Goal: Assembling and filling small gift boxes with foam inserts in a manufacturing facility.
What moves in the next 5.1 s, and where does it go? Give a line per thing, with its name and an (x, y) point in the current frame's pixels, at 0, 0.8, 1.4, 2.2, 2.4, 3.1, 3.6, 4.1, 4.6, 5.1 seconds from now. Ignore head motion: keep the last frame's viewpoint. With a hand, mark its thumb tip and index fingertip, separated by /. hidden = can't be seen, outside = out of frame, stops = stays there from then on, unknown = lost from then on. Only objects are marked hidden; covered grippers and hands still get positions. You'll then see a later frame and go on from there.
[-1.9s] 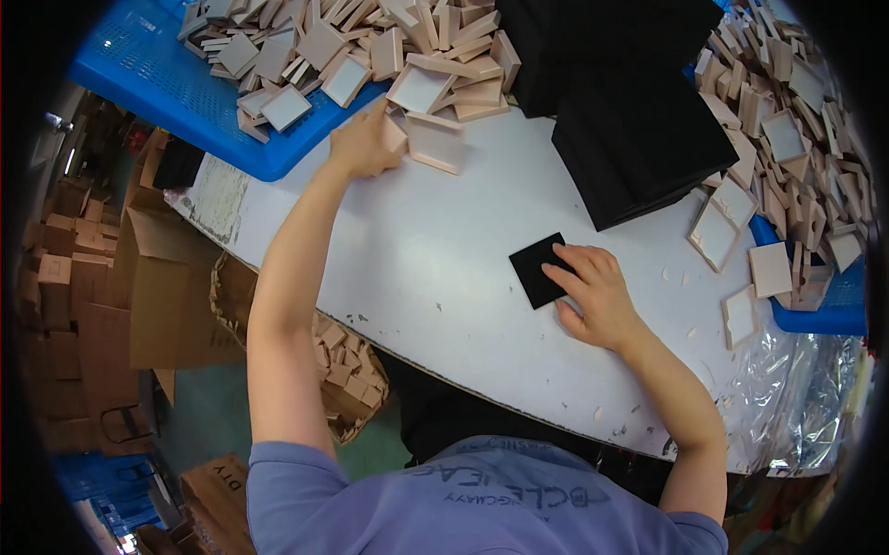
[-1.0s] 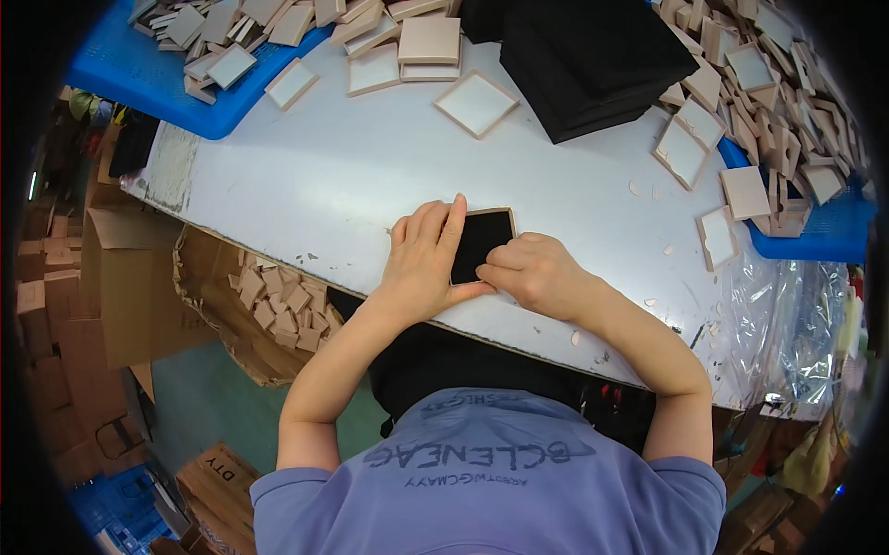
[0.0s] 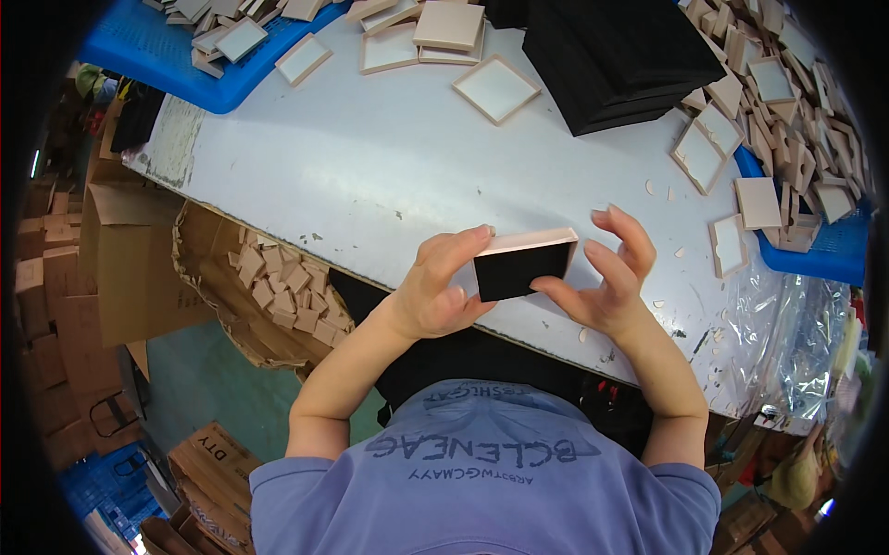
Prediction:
black foam insert: (522, 271) (578, 213) (578, 213) (578, 213) (578, 213) (590, 208) (570, 236) (537, 257) stops
pink box base: (525, 259) (499, 235) (749, 328) hidden hidden hidden hidden hidden hidden hidden
pink box base: (449, 25) (449, 25) (449, 25) (432, 55) (482, 71) (543, 258) (530, 255) (535, 257) stops
pink box lid: (699, 155) (699, 155) (699, 155) (699, 155) (699, 155) (699, 155) (699, 155) (699, 155) (666, 200) (590, 229)
left hand: (501, 284)/(466, 290) (497, 285)/(437, 193) (420, 51)/(400, 14) (413, 77)/(410, 32) (463, 91)/(462, 39) (521, 298)/(524, 221) (522, 292)/(518, 206) (519, 296)/(533, 220) (516, 299)/(544, 240) (519, 293)/(529, 217)
right hand: (532, 287)/(574, 240) (607, 223)/(636, 191) (735, 361)/(731, 356) (766, 413)/(776, 418) (696, 343)/(713, 327) (592, 247)/(595, 224) (585, 276)/(581, 261) (628, 208)/(631, 188) (696, 174)/(690, 181) (589, 272)/(607, 202)

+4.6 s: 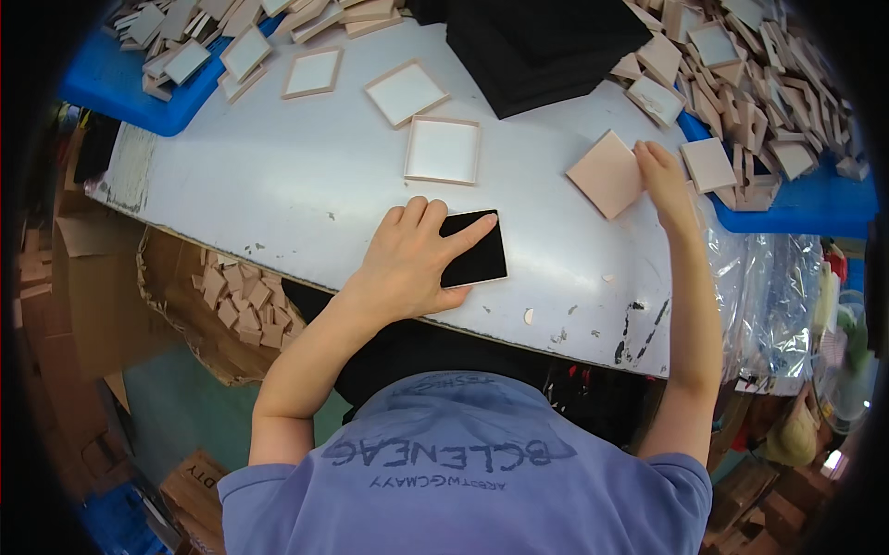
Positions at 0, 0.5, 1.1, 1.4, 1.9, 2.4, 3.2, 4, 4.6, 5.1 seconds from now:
pink box lid: (608, 175) (525, 208) (464, 245) (470, 243) (470, 243) (470, 243) hidden hidden hidden hidden
pink box base: (443, 150) (443, 150) (443, 150) (443, 150) (443, 150) (448, 151) (475, 250) (468, 242) (473, 250) (465, 265)
black foam insert: hidden hidden hidden hidden hidden hidden hidden (466, 239) (475, 248) (452, 272)
pink box lid: (678, 213) (678, 213) (678, 213) (678, 213) (678, 213) (678, 213) (678, 213) (678, 213) (589, 210) (489, 253)
stack of black foam inserts: hidden hidden (550, 6) (550, 6) (532, 14) (554, 17) (548, 4) hidden hidden hidden
left hand: (459, 288)/(479, 225) (461, 282)/(458, 203) (455, 276)/(455, 202) (449, 119)/(458, 55) (453, 23)/outside (433, 184)/(438, 142) (465, 290)/(451, 275) (465, 285)/(472, 213) (470, 292)/(463, 220) (472, 304)/(447, 210)
right hand: (637, 145)/(633, 153) (530, 252)/(539, 180) (477, 292)/(462, 223) (558, 74)/outside (549, 49)/(544, 6) (585, 24)/outside outside (492, 281)/(487, 261) (632, 186)/(615, 195) (479, 193)/(502, 204)

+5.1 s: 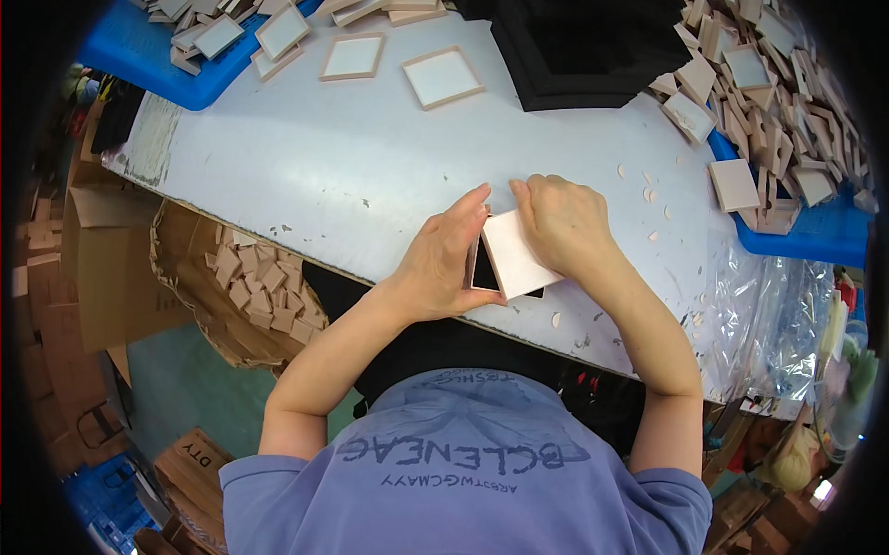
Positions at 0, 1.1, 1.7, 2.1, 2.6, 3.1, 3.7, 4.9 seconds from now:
pink box base: (500, 264) (507, 245) (506, 265) hidden hidden hidden hidden hidden
pink box lid: (521, 254) (508, 238) (506, 261) hidden hidden hidden hidden hidden
pink box base: (443, 78) (443, 78) (526, 206) (512, 245) stops
black foam insert: hidden hidden hidden (560, 116) (514, 243) (513, 244) (511, 242) hidden
pink box lid: (689, 117) (689, 117) (689, 117) (689, 117) (689, 117) (686, 131) (640, 212) (510, 240)
left hand: (499, 303)/(488, 207) (486, 281)/(494, 195) (489, 243)/(475, 232) (503, 292)/(490, 230) (499, 292)/(502, 216) (501, 294)/(496, 246) (499, 289)/(492, 241) (498, 288)/(520, 210)
right hand: (516, 192)/(536, 206) (531, 257)/(536, 176) outside (607, 172)/(599, 152) (604, 169)/(608, 161) (707, 159)/(709, 159) (648, 209)/(681, 182) (512, 302)/(511, 198)

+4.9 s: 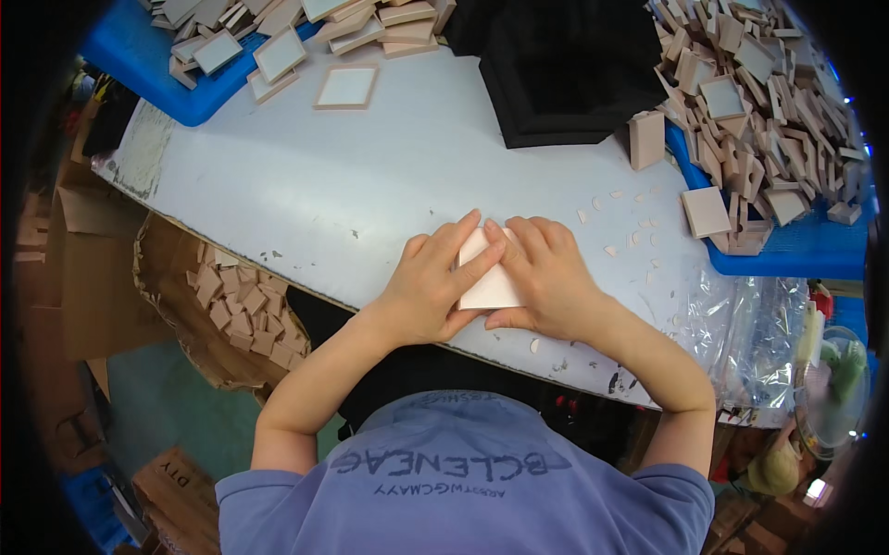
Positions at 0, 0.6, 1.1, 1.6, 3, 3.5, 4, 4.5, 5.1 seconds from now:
pink box base: (346, 86) (348, 89) (496, 269) (495, 272) (480, 269) (486, 280) (259, 284) hidden hidden
black foam insert: hidden hidden (689, 8) (498, 269) (476, 304) hidden hidden hidden hidden
pink box lid: (646, 140) (646, 140) (646, 140) (646, 140) (488, 259) (489, 273) (258, 269) hidden hidden
blue plastic crate: (174, 53) (174, 53) (174, 53) (174, 53) (174, 53) (174, 53) (174, 53) (174, 53) outside
left hand: (478, 316)/(500, 244) (386, 117)/(351, 94) (498, 304)/(488, 238) (500, 329)/(496, 238) (489, 308)/(478, 230) (482, 307)/(513, 255) (330, 301)/(243, 279) (206, 202)/(166, 202) (157, 109)/(151, 113)
right hand: (492, 329)/(491, 231) (623, 32)/(632, 8) (701, 48)/(699, 38) (524, 302)/(507, 291) (512, 309)/(496, 225) (500, 322)/(499, 246) (491, 272)/(500, 203) (458, 252)/(461, 200) (437, 270)/(433, 230)

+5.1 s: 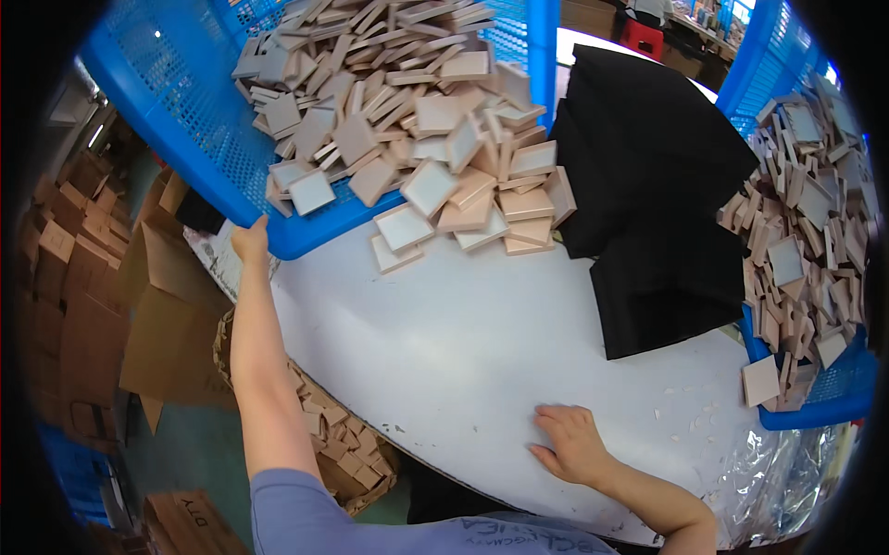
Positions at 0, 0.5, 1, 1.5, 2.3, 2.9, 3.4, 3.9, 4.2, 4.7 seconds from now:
blue plastic crate: (306, 111) (315, 119) (305, 125) (295, 219) stops
pink box base: hidden hidden hidden hidden hidden (383, 405) (408, 383) (568, 455) (571, 453) (566, 459)
black foam insert: hidden hidden hidden hidden hidden hidden hidden hidden (613, 437) (570, 461)
left hand: (266, 216)/(259, 217) (290, 225)/(280, 220) (289, 223)/(281, 218) (391, 90)/(375, 86) (426, 125)/(415, 124) (489, 255)/(474, 249) (418, 410)/(414, 411) (544, 477)/(537, 474) (548, 477)/(552, 451) (546, 479)/(572, 441)
right hand: (535, 450)/(538, 421) (538, 452)/(540, 424) (538, 454)/(540, 426) (535, 459)/(535, 432) (531, 454)/(529, 425) (529, 442)/(529, 415) (701, 320)/(728, 288) (738, 251)/(735, 237) (636, 444)/(630, 440) (611, 444)/(608, 430)

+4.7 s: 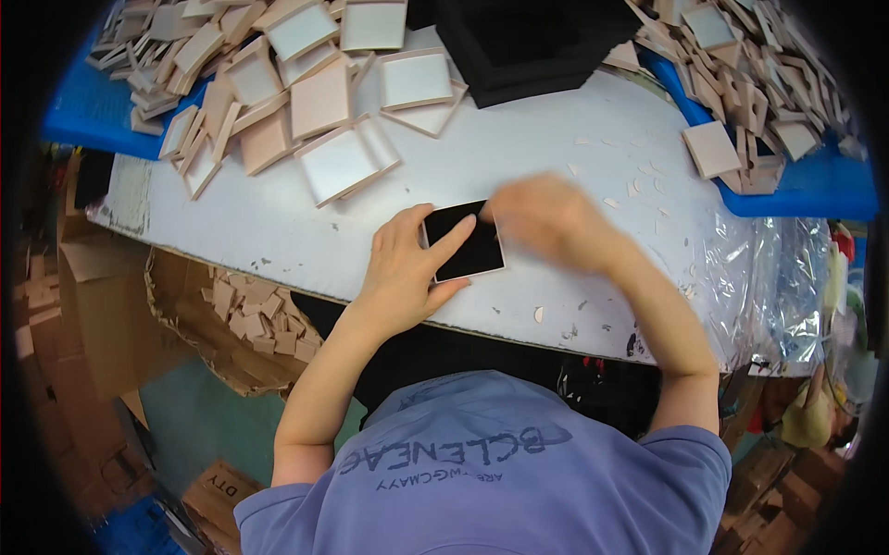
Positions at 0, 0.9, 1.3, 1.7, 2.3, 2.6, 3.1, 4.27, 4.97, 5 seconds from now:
pink box base: (463, 243) (448, 209) (448, 209) (448, 209) (455, 227) (458, 227) (461, 226) hidden hidden hidden
black foam insert: (464, 241) (448, 209) (448, 209) (448, 209) (445, 229) hidden hidden hidden hidden hidden
pink box lid: (711, 150) (711, 150) (711, 150) (684, 147) (489, 208) (460, 222) (461, 223) hidden hidden hidden
pink box base: (338, 165) (338, 165) (338, 165) (338, 165) (338, 165) (338, 165) (337, 166) (471, 224) (467, 233) (470, 233)
black foam insert: hidden hidden hidden hidden hidden hidden hidden (477, 217) (471, 240) (473, 242)
pink box lid: hidden hidden hidden hidden (630, 140) (630, 140) (630, 140) (630, 140) (471, 186) (470, 191)
left hand: (458, 282)/(465, 218) (611, 363)/(625, 284) (640, 309)/(648, 239) (604, 376)/(638, 336) (457, 267)/(436, 208) (462, 266)/(436, 193) (371, 212)/(348, 171) (483, 268)/(448, 186) (476, 272)/(428, 187) (477, 274)/(426, 186)
right hand: (524, 220)/(512, 199) (651, 323)/(650, 292) (669, 229)/(664, 214) (698, 168)/(689, 124) (503, 262)/(495, 166) (470, 277)/(446, 198) (534, 94)/(527, 31) (497, 258)/(485, 244) (522, 152)/(517, 162) (510, 154)/(507, 161)

